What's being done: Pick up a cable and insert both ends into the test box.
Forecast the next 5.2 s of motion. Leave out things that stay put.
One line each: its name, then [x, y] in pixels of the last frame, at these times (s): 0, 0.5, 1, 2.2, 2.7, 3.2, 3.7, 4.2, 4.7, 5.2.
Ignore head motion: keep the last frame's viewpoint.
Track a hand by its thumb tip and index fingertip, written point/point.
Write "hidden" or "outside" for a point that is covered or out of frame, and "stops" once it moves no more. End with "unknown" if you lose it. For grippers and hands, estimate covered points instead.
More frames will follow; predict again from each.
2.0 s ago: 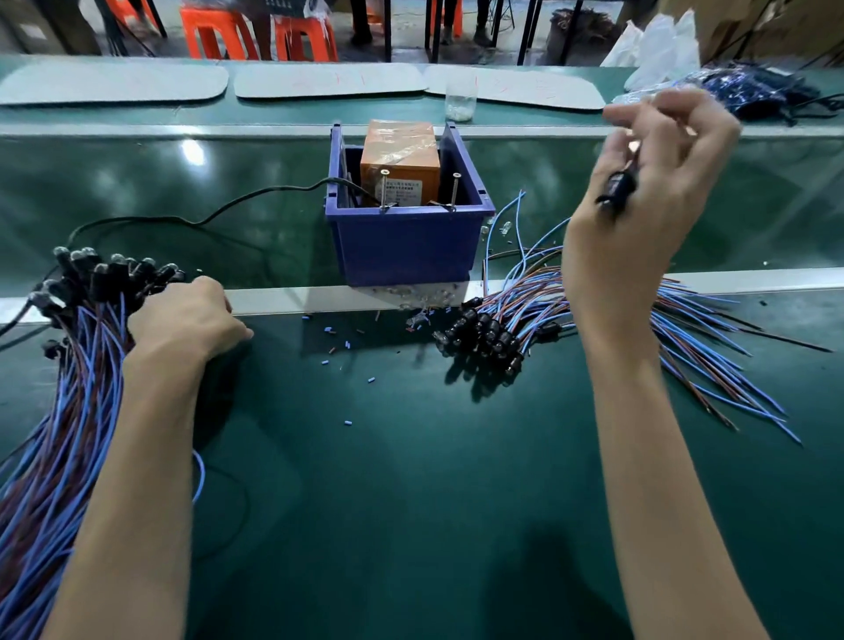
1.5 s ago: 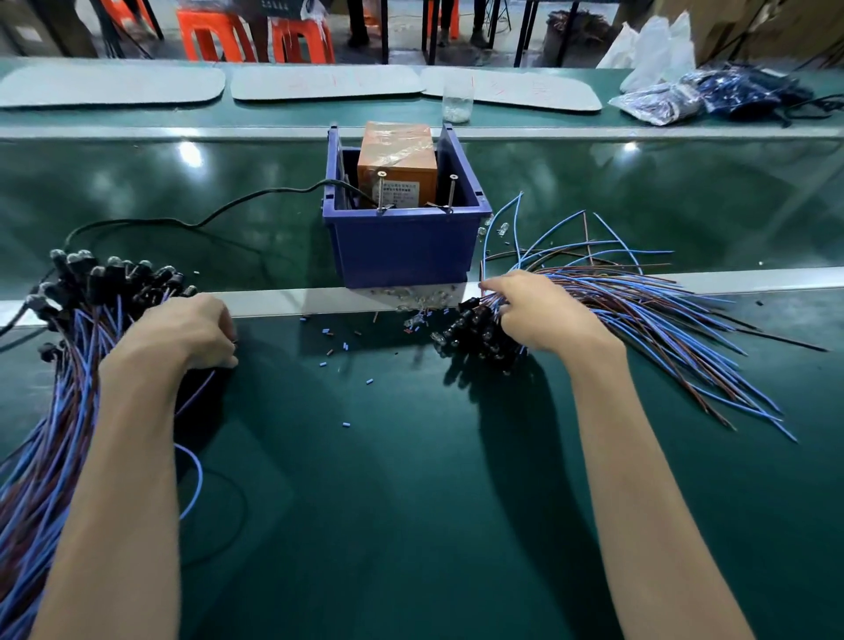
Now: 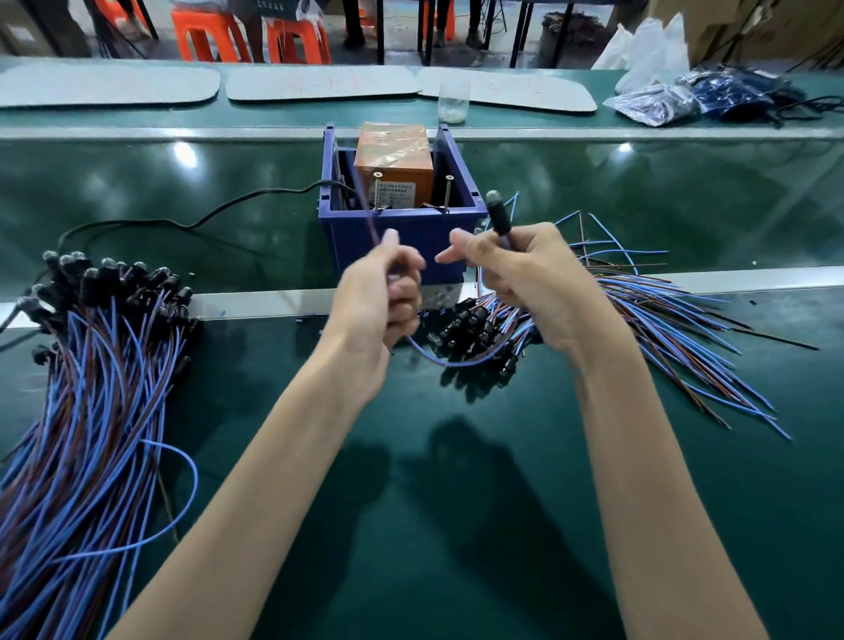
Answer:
blue and brown cable with black bulb socket: [455, 364] [464, 387] [469, 379] [466, 380] [461, 406] [449, 409] [454, 408] [467, 411] [504, 429] [509, 427]
left hand: [389, 228]/[413, 262] [459, 258]/[465, 320] [435, 259]/[456, 290] [414, 251]/[440, 252] [402, 221]/[412, 241] [334, 211]/[357, 247] [342, 219]/[365, 241] [395, 229]/[404, 252] [324, 238]/[343, 257] [434, 252]/[438, 269]
right hand: [451, 234]/[443, 263] [437, 251]/[431, 259] [458, 239]/[456, 249] [429, 271]/[436, 278] [422, 294]/[422, 305] [401, 269]/[408, 277] [400, 299]/[410, 299] [411, 302]/[415, 306] [430, 328]/[435, 341] [440, 325]/[438, 332]

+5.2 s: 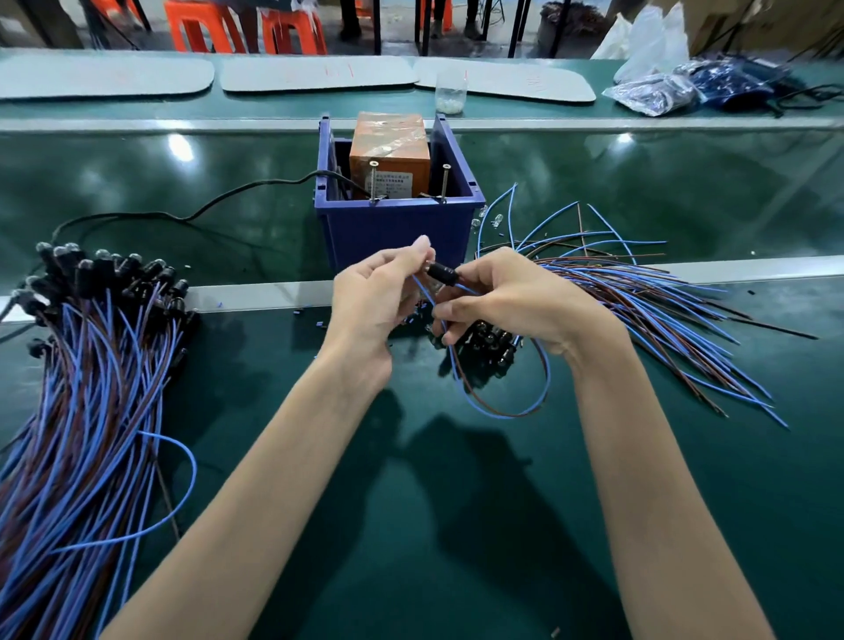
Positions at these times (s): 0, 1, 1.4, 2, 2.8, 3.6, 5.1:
blue and brown cable with black bulb socket: [508, 416] [464, 350] [455, 333] [451, 316] [457, 320] stops
left hand: [431, 241]/[436, 258] [377, 250]/[408, 241] [355, 239]/[359, 221] [342, 245]/[349, 214] [346, 251]/[362, 224] [350, 251]/[365, 233] [356, 247]/[366, 237]
right hand: [438, 314]/[436, 322] [484, 198]/[477, 212] [500, 219]/[488, 207] [503, 206]/[500, 194] [486, 225]/[467, 215] [488, 227]/[471, 221] [484, 227]/[481, 226]

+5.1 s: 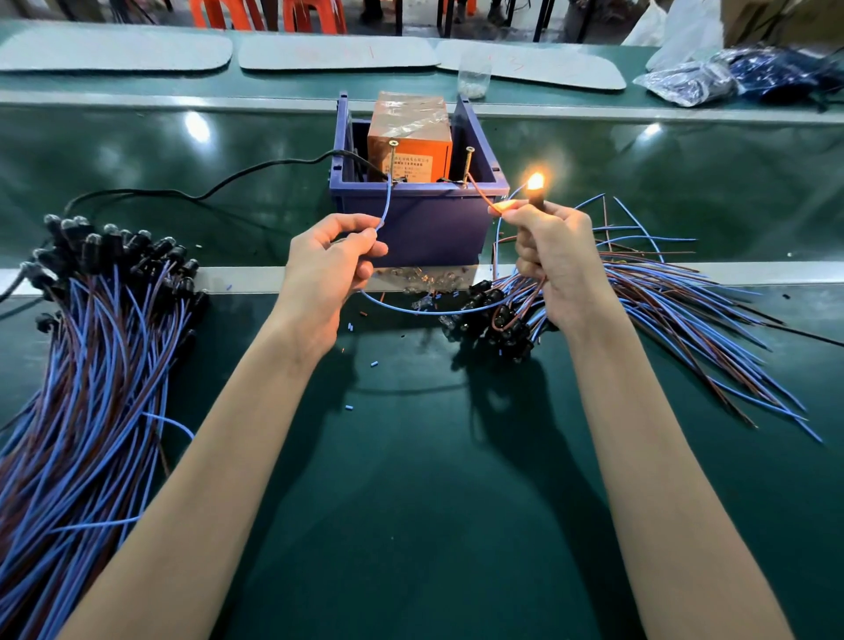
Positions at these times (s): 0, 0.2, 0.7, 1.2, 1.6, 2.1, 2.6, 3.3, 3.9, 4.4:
blue and brown cable with black bulb socket: [475, 310] [475, 311] [456, 324] [688, 107] [561, 269] hidden hidden hidden hidden hidden
blue and brown cable with black bulb socket: hidden hidden hidden hidden hidden hidden hidden [276, 256] [333, 300] [405, 248]
left hand: [371, 232]/[382, 221] [369, 232]/[381, 222] [382, 262]/[398, 260] [373, 288]/[387, 300] [354, 293]/[355, 303] [261, 285]/[237, 266] [251, 287]/[231, 271] [297, 254]/[282, 239] [409, 260]/[405, 249] [401, 239]/[411, 274]
right hand: [506, 215]/[503, 215] [504, 216]/[501, 215] [530, 180]/[509, 212] [668, 133]/[647, 92] [522, 276]/[485, 265] [501, 274]/[478, 265] [492, 270]/[477, 264] [463, 255]/[445, 253] [384, 270]/[379, 271] [442, 217]/[447, 219]

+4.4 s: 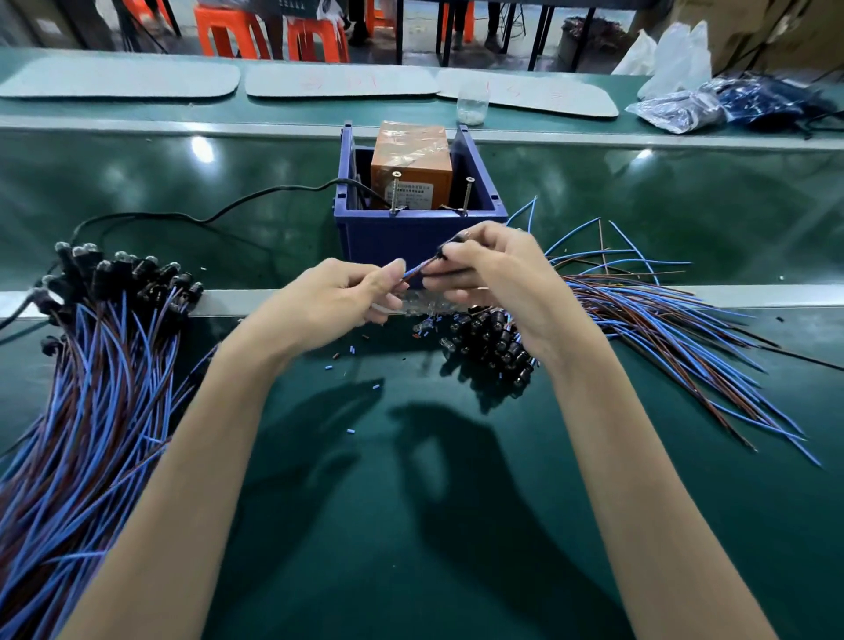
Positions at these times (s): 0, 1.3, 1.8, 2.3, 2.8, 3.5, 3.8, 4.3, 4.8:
blue and brown cable with black bulb socket: [406, 274] [446, 326] [479, 361] [479, 360] [473, 368] [468, 372] [466, 369] [456, 371] [448, 353]
left hand: [402, 265]/[412, 299] [291, 229]/[346, 244] [456, 248]/[469, 311] [458, 257]/[465, 320] [440, 253]/[452, 288] [443, 260]/[446, 297] [440, 264]/[441, 302] [432, 259]/[437, 297] [412, 240]/[416, 281]
right hand: [443, 245]/[447, 247] [537, 170]/[522, 203] [515, 195]/[505, 209] [490, 227]/[502, 223] [468, 246]/[475, 244] [466, 249]/[475, 271] [461, 256]/[469, 279] [457, 256]/[458, 270] [484, 230]/[486, 241]

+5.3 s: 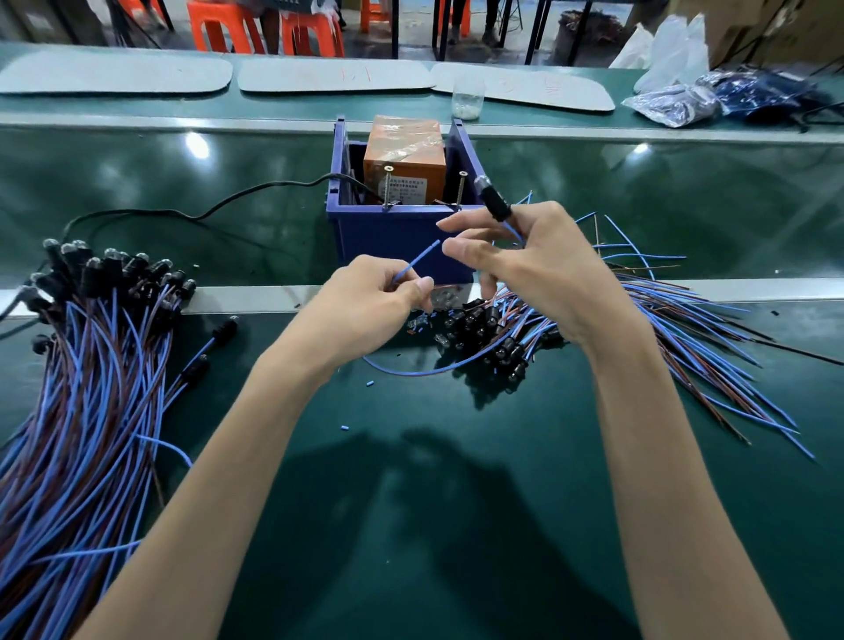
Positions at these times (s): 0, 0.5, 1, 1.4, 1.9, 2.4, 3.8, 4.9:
blue and brown cable with black bulb socket: [451, 368] [458, 375] [466, 377] [449, 386] [459, 406] [448, 383] [441, 363] [465, 328]
left hand: [427, 274]/[426, 310] [436, 250]/[418, 276] [435, 240]/[430, 278] [410, 241]/[406, 271] [419, 252]/[431, 263] [384, 230]/[382, 258] [388, 217]/[402, 206] [338, 217]/[344, 222]
right hand: [443, 244]/[439, 232] [444, 248]/[451, 263] [445, 241]/[450, 254] [421, 243]/[430, 255] [426, 251]/[428, 262] [448, 227]/[452, 230] [410, 255]/[410, 260] [509, 215]/[505, 184]

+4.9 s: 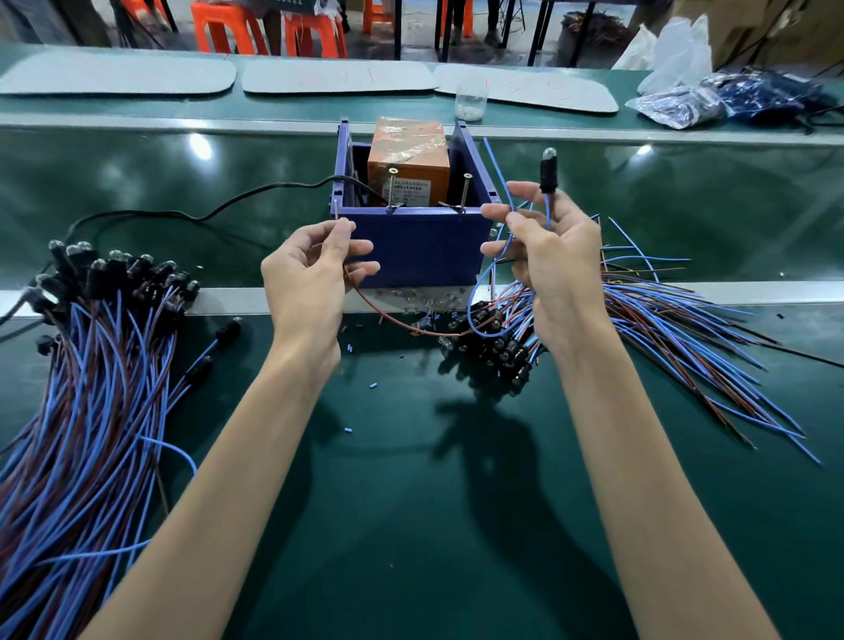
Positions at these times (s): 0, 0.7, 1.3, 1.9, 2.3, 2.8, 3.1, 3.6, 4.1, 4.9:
blue and brown cable with black bulb socket: [468, 331] [473, 316] [487, 315] stops
left hand: [342, 219]/[348, 224] [342, 237]/[345, 203] [347, 252]/[364, 224] [351, 254]/[369, 228] [349, 256]/[370, 229] stops
right hand: [512, 218]/[509, 187] [513, 231]/[503, 203] [512, 234]/[498, 211] [508, 237]/[493, 218] [509, 233]/[495, 222] [510, 232]/[498, 224] [512, 234]/[497, 225] [510, 235]/[496, 225] [510, 236]/[493, 226] [507, 237]/[490, 227]

